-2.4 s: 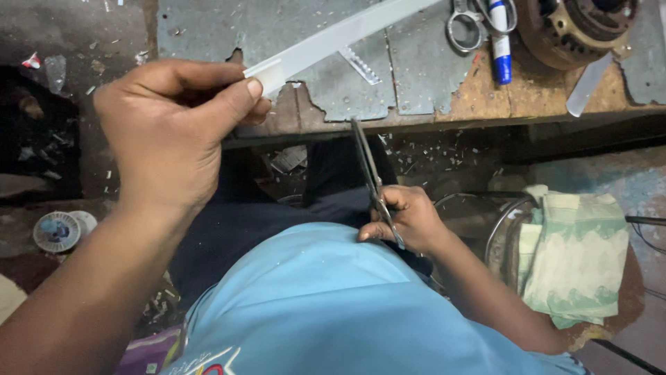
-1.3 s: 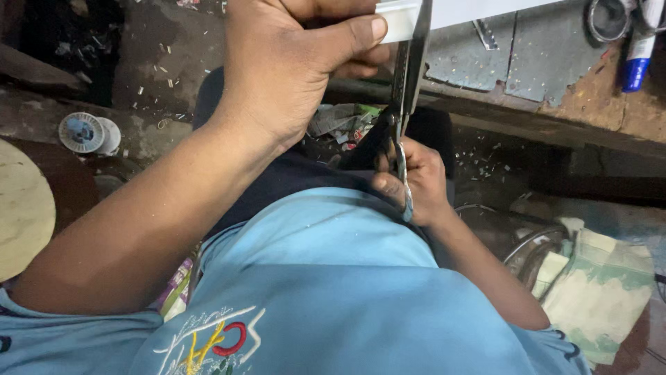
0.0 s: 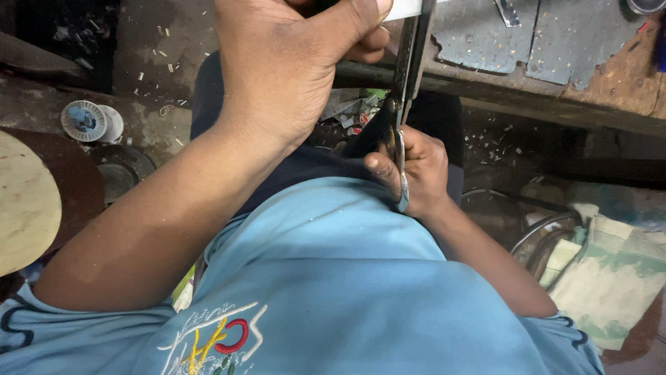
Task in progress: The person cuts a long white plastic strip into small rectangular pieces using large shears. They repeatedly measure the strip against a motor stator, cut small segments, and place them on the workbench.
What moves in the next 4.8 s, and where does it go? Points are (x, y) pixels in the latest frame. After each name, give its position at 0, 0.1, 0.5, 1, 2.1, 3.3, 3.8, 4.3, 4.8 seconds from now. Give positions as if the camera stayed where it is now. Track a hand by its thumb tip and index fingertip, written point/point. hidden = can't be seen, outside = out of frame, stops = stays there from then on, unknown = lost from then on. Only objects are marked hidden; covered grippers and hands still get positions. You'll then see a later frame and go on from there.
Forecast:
large metal shears: (404, 89) (403, 89) (532, 58) outside (581, 53) (411, 92) (408, 91) (478, 97) (631, 56)
long white plastic strip: (435, 3) outside outside outside outside outside outside outside hidden
folded white plastic template piece: (402, 9) (401, 10) (423, 89) (504, 60) (420, 28) (412, 11) (412, 14) (407, 83) (484, 108)
left hand: outside/(371, 3) outside/(371, 5) (404, 71)/(398, 61) outside (394, 34)/(393, 12) (383, 15)/(381, 3) (382, 19)/(385, 13) (385, 81)/(394, 54) unknown
right hand: (363, 163)/(389, 166) (362, 163)/(388, 166) (438, 134)/(445, 115) (523, 59)/(522, 70) (424, 136)/(449, 141) (364, 182)/(386, 173) (356, 169)/(379, 177) (399, 156)/(411, 150) (498, 110)/(495, 116)

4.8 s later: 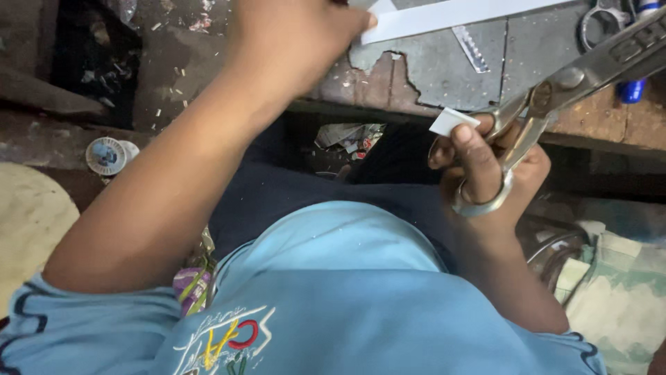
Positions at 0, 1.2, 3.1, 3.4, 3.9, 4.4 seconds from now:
large metal shears: (567, 79) (510, 86) (571, 86) (546, 91) (543, 37) (414, 155)
long white plastic strip: hidden (482, 37) hidden (502, 15) (483, 58) (464, 43)
folded white plastic template piece: (454, 124) (390, 65) (449, 130) (433, 134) (418, 109) (398, 62)
right hand: (465, 125)/(464, 131) (408, 142)/(426, 140) (462, 131)/(462, 129) (443, 136)/(445, 141) (429, 100)/(444, 96) (377, 219)/(396, 203)

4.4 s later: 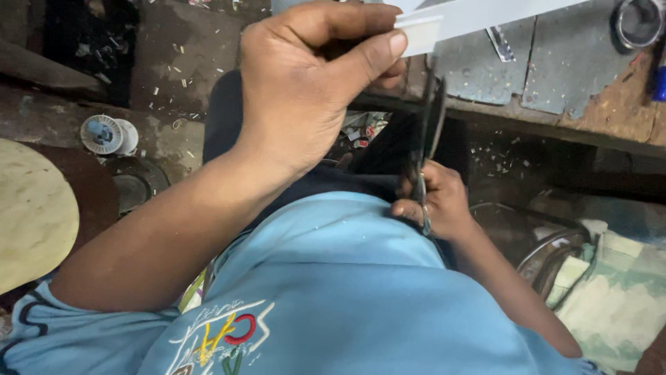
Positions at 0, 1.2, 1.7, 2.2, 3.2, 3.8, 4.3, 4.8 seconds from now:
large metal shears: (427, 141) (504, 97) (653, 77) (637, 78) (433, 140) (428, 100) (441, 124) (641, 77)
long white plastic strip: (494, 12) hidden hidden hidden (560, 2) (534, 16) (488, 3) outside
folded white plastic template piece: (418, 35) (414, 114) (491, 118) (477, 121) (433, 33) (434, 36) (424, 72) (498, 114)
left hand: (394, 42)/(392, 27) (401, 102)/(397, 91) unknown
right hand: (386, 206)/(406, 190) (427, 169)/(421, 138) (513, 120)/(511, 124) (498, 119)/(508, 115) (396, 213)/(417, 197) (377, 181)/(397, 176) (384, 178)/(401, 173) (516, 118)/(516, 119)

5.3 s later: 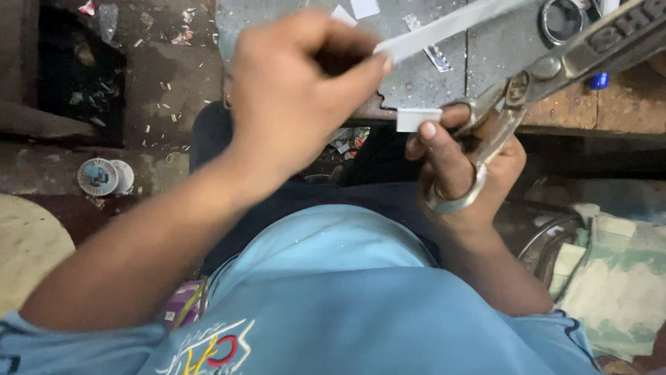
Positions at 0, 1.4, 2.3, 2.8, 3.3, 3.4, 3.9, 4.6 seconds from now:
large metal shears: (543, 71) (384, 133) (531, 71) (541, 97) (557, 84) (562, 79) (534, 75) (392, 126)
long white plastic strip: (458, 23) (443, 61) hidden hidden outside (497, 45) (475, 78) (458, 44)
folded white plastic template piece: (417, 120) (363, 79) (415, 127) (434, 143) (428, 131) (425, 121) (396, 106) (376, 62)
small white plastic rectangle: hidden hidden (394, 78) (399, 42) (404, 6) outside stops
left hand: (378, 65)/(372, 52) (345, 79)/(346, 67) (380, 84)/(367, 72) unknown
right hand: (429, 125)/(440, 122) (349, 204)/(370, 198) (431, 132)/(429, 136) (444, 143)/(446, 143) (440, 132)/(443, 136) (442, 127)/(449, 127) (425, 126)/(439, 128) (357, 202)/(375, 190)

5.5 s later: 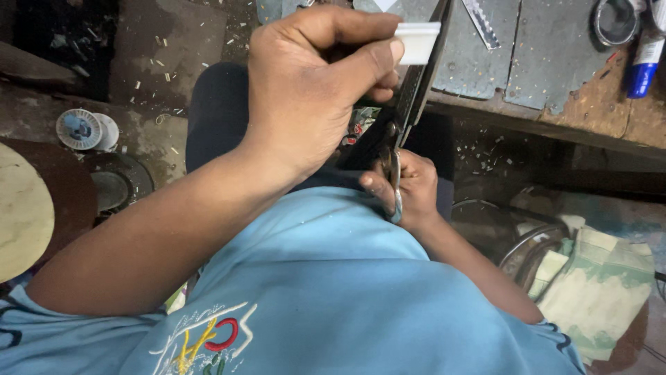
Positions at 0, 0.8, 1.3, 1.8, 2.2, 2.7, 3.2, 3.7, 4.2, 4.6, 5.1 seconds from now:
large metal shears: (408, 104) (570, 94) (554, 115) (615, 98) (615, 79) (480, 157) (419, 161) (410, 123) (415, 117) (413, 111) (524, 96)
long white plastic strip: hidden outside outside (521, 88) (516, 81) (512, 21) (509, 26) (485, 44) (484, 55) (484, 53) outside
folded white plastic template piece: (417, 44) (452, 132) (456, 135) (467, 114) (458, 117) (421, 41) (423, 36) (419, 45) (426, 56) (423, 58) (427, 132)
left hand: (391, 51)/(396, 35) outside outside (429, 125)/(428, 106) (427, 129)/(427, 114) (391, 50)/(395, 33) (398, 32)/(400, 14) (399, 49)/(395, 32) (407, 60)/(403, 46) (406, 59)/(403, 45) (417, 130)/(411, 117)
right hand: (360, 177)/(380, 184) (472, 137)/(470, 136) (468, 141)/(471, 142) (495, 116)/(503, 115) (480, 113)/(492, 111) (405, 183)/(421, 189) (387, 210)/(405, 198) (373, 199)/(384, 183) (367, 189)/(380, 182) (361, 179)/(379, 187) (436, 141)/(436, 133)

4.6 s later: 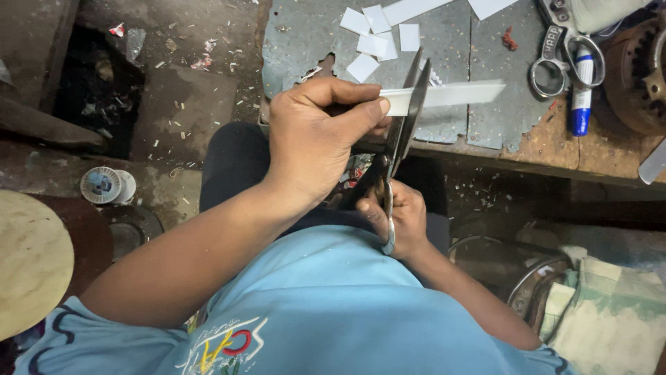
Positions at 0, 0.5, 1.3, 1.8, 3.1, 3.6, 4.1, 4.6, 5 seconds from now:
large metal shears: (399, 144) (487, 126) (505, 135) (543, 87) (387, 153) (385, 148) (404, 156) (559, 118) (550, 129)
long white plastic strip: (443, 96) (478, 33) (500, 10) (434, 96) (414, 91) (421, 90) (474, 18) stops
folded white plastic template piece: (395, 103) (408, 161) (430, 163) (423, 123) (377, 95) (378, 96) (374, 125) (455, 151) (454, 154)
small white plastic rectangle: hidden (402, 154) (387, 87) (376, 43) (376, 43) (376, 43) (376, 43) hidden hidden
left hand: (381, 104)/(379, 94) (396, 159)/(392, 149) (455, 7)/(458, 4) (387, 103)/(395, 81) (359, 98)/(357, 86) (360, 98)/(359, 87) (359, 124)/(362, 107) (406, 58)/(404, 15) (485, 60)/(454, 33)
right hand: (357, 206)/(374, 212) (418, 168)/(418, 161) (438, 169)/(439, 169) (437, 128)/(445, 130) (355, 214)/(372, 210) (348, 207)/(367, 211) (357, 202)/(372, 203) (471, 150)/(471, 152) (470, 155)/(469, 156)

